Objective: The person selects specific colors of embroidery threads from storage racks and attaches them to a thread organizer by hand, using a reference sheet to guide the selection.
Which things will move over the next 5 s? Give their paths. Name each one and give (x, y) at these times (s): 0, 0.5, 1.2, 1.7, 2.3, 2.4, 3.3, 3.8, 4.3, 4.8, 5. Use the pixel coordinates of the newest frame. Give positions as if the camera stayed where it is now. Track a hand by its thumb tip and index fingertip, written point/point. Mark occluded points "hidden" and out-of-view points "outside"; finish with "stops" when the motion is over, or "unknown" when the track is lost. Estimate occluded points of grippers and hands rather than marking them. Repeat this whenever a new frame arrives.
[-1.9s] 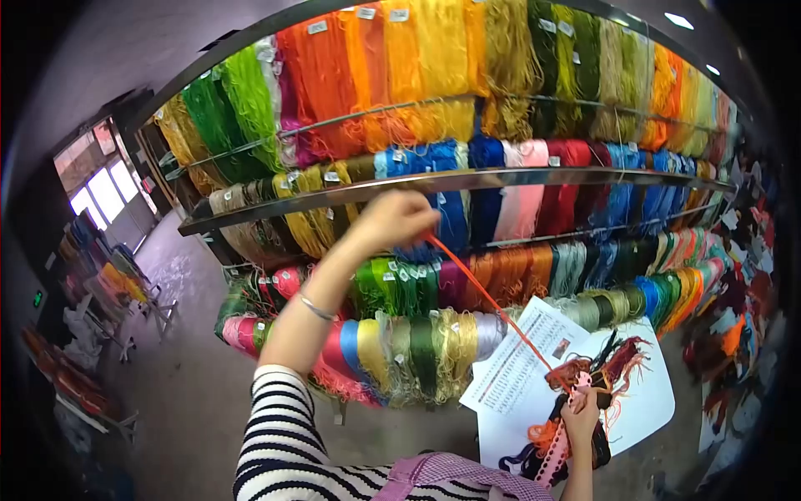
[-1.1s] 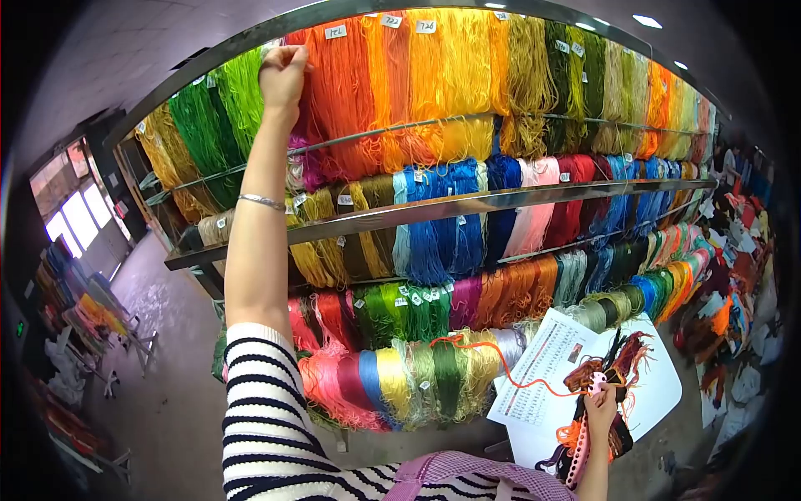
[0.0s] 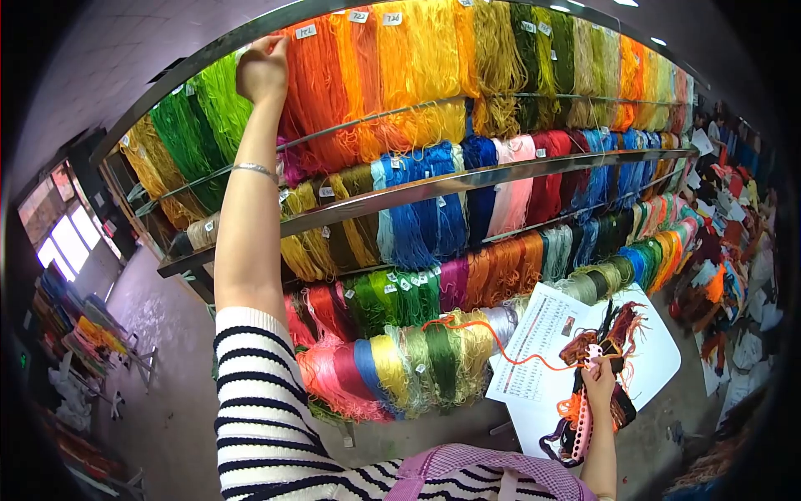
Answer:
orange thread strand: (287, 56) (399, 146) (669, 399) (587, 372) (579, 370) (580, 369) (580, 372) (584, 376) (507, 324) (505, 342) (505, 342)
left hand: (287, 36)/(278, 38) (434, 217)/(443, 212) (541, 364)/(544, 366) (580, 376)/(581, 373) (585, 369)/(587, 369) (587, 370)/(588, 371) (579, 365)/(581, 368) (587, 374)/(580, 374) (464, 273)/(462, 284) (503, 378)/(496, 362) (503, 384)/(496, 372)
right hand: (585, 372)/(593, 363) (575, 324)/(567, 327) (754, 378)/(748, 381) (598, 374)/(596, 373) (586, 379)/(589, 373) (587, 380)/(590, 374) (587, 380)/(591, 371) (584, 382)/(593, 367) (583, 380)/(592, 369) (577, 414)/(605, 393) (585, 411)/(610, 388)

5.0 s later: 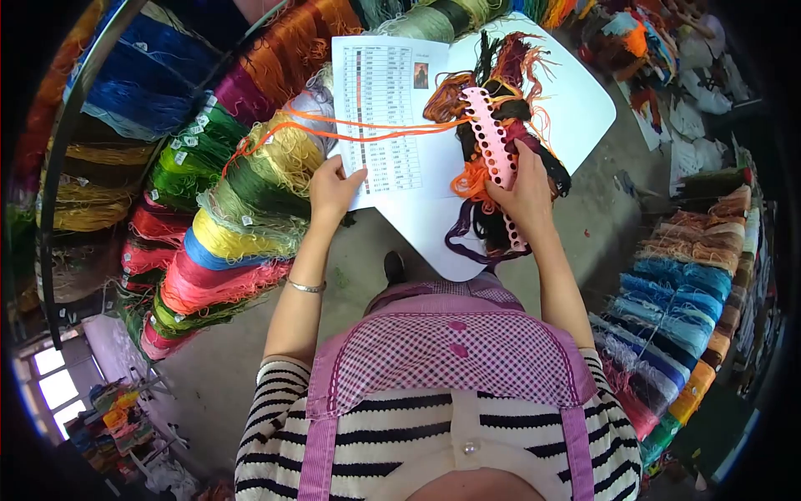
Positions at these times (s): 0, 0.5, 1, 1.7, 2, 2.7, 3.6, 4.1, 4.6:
pink thread organizer with threads: (496, 163) (582, 96) (504, 51) (497, 67) stops
printed reference sheet: (388, 119) (366, 111) (217, 184) (377, 159) (398, 159) (420, 112) stops
red-orange thread strand: (340, 137) (430, 96) (340, 114) (466, 153) stops
orange thread strand: (348, 123) (380, 94) (320, 118) (462, 128) stops
left hand: (363, 178)/(349, 166) (344, 194)/(330, 185) (293, 224)/(272, 227) (412, 235)/(389, 244) (500, 249)/(481, 258) (503, 117)/(492, 112) unknown
right hand: (494, 181)/(521, 143) (582, 121)/(588, 85) (504, 72)/(505, 42) unknown

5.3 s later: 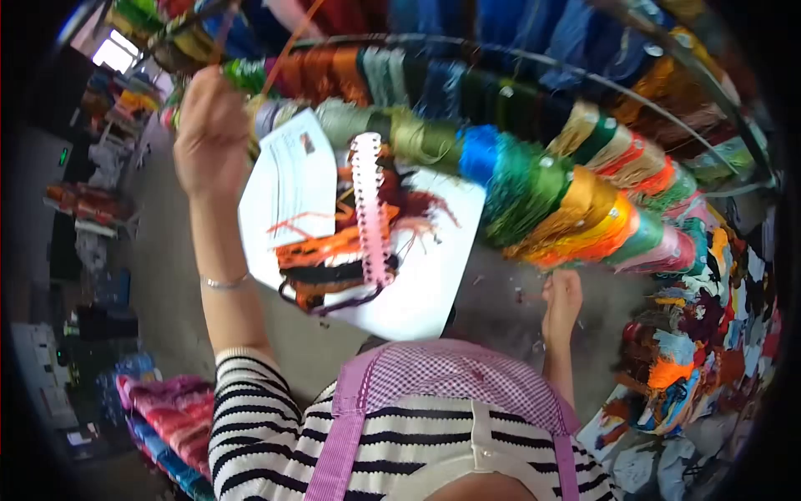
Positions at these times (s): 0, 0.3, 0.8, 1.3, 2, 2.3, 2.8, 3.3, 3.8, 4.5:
pink thread organizer with threads: (370, 210) (370, 210) (369, 210) (373, 243) (376, 265) (376, 265) (352, 266) (352, 266) (352, 266) (358, 267)
orange thread strand: (304, 215) (304, 215) (304, 215) (304, 215) (304, 215) (304, 215) (304, 215) (304, 215) (315, 230) hidden
orange thread strand: (278, 65) (203, 263) (357, 175) (367, 211) (374, 230) (255, 221) (266, 232) (269, 246) (245, 247) (248, 252)
thin orange thread strand: hidden hidden hidden hidden hidden hidden (259, 240) (541, 251) (384, 251) (353, 236)
left hand: (199, 88)/(211, 80) (133, 266)/(139, 280) (352, 180)/(358, 181) (356, 217)/(363, 208) (374, 238)/(372, 243) (201, 229)/(206, 231) (231, 235)/(259, 225) (229, 235)/(232, 231) (282, 279)/(280, 273) (345, 244)/(356, 237)
right hand: (558, 275)/(555, 284) (469, 233)/(468, 233) (366, 177)/(371, 174) (365, 227)/(369, 214) (367, 245)/(380, 215) (363, 246)/(373, 218) (260, 240)/(266, 240) (669, 241)/(672, 240) (389, 240)/(388, 233) (359, 243)/(361, 233)

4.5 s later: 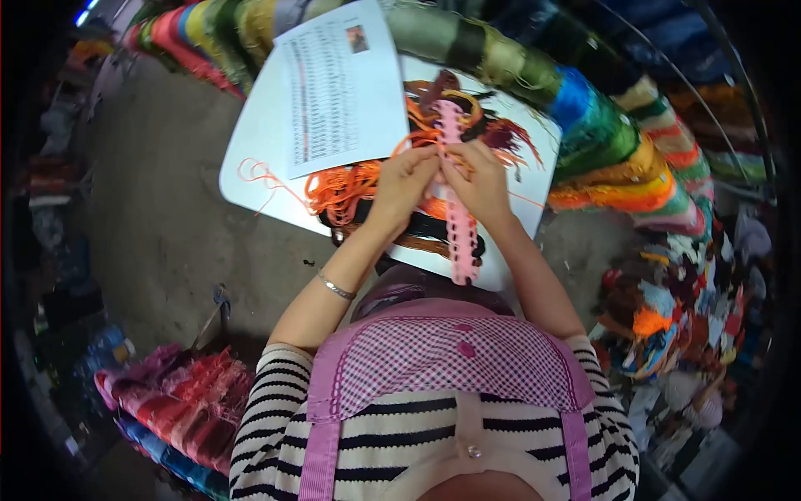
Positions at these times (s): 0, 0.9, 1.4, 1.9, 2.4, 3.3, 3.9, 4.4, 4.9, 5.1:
pink thread organizer with threads: (457, 193) (467, 202) (471, 200) (473, 196) (485, 142) stops
thin orange thread strand: (442, 154) (471, 162) (268, 197) hidden hidden hidden hidden hidden hidden hidden
left hand: (436, 163)/(444, 155) (463, 173)/(467, 181) (214, 203)/(224, 215) (325, 182)/(313, 158) (335, 183)/(317, 156) (304, 163)/(306, 151) (297, 171)/(300, 160) (314, 158)/(320, 151) (324, 169)/(328, 162) (324, 175)/(327, 167)
right hand: (448, 163)/(451, 151) (459, 180)/(473, 148) (458, 179)/(471, 149) (464, 191)/(482, 149) (479, 140)/(493, 100) unknown

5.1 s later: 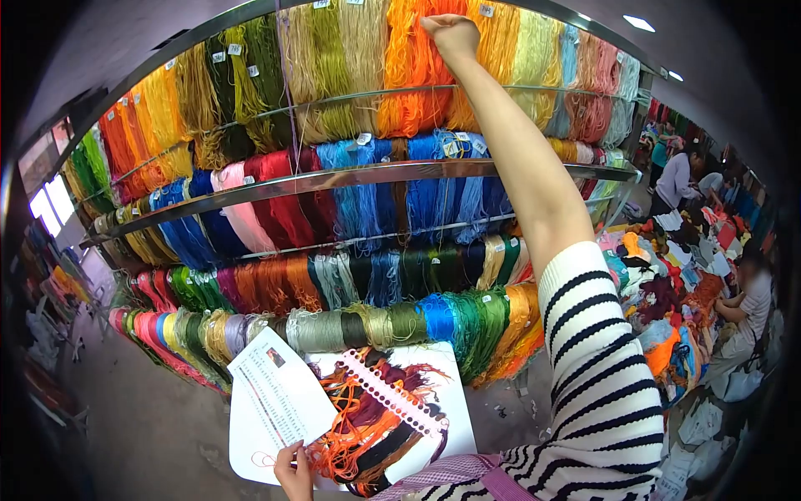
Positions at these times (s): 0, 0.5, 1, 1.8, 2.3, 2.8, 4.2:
bright orange thread strand: (424, 24) (436, 25) (400, 213) (369, 380) (389, 390) (379, 392) (380, 389)
left hand: (301, 453)/(300, 448) (299, 453)/(301, 448) (314, 433)/(317, 427) (365, 391)/(366, 382) (371, 396)/(376, 394) (372, 400)/(372, 391) (373, 396)/(376, 396)
right hand: (423, 21)/(427, 22) (443, 36)/(439, 31) (556, 367)/(556, 369) (372, 384)/(373, 379) (383, 399)/(381, 388) (384, 389)/(380, 388) (381, 385)/(380, 383)

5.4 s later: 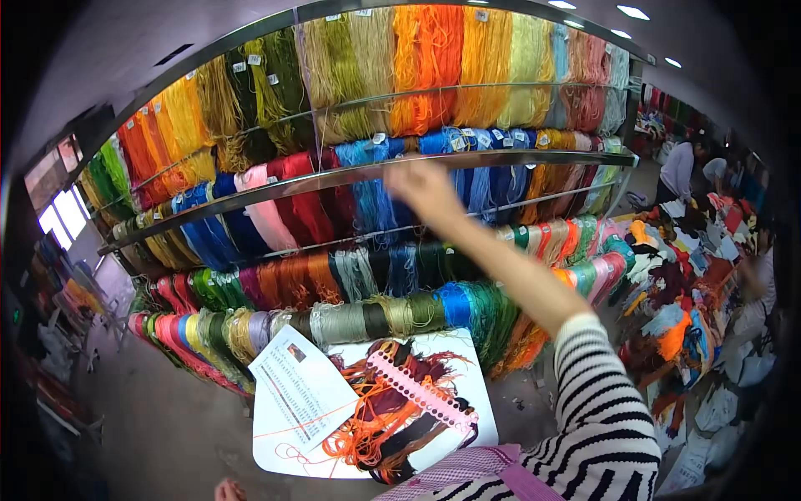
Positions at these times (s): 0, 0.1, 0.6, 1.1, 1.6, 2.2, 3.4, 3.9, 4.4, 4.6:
bright orange thread strand: hidden hidden hidden (416, 33) (426, 43) (421, 72) (476, 369) (395, 379) (399, 383) (401, 384)
left hand: (219, 481)/(219, 477) (242, 486)/(245, 485) (255, 477)/(258, 476) (265, 482)/(269, 480) (264, 456)/(269, 453) (274, 457)/(279, 454) (367, 406)/(373, 400) (383, 390)/(392, 389) (399, 384)/(402, 383) (397, 387)/(400, 387)
right hand: (390, 183)/(391, 182) (400, 76)/(398, 73) (412, 29)/(413, 29) (413, 33)/(420, 33) (430, 49)/(435, 46) (419, 61)/(414, 66) (473, 352)/(475, 350) (403, 379)/(402, 375) (404, 391)/(401, 382) (408, 389)/(404, 381)

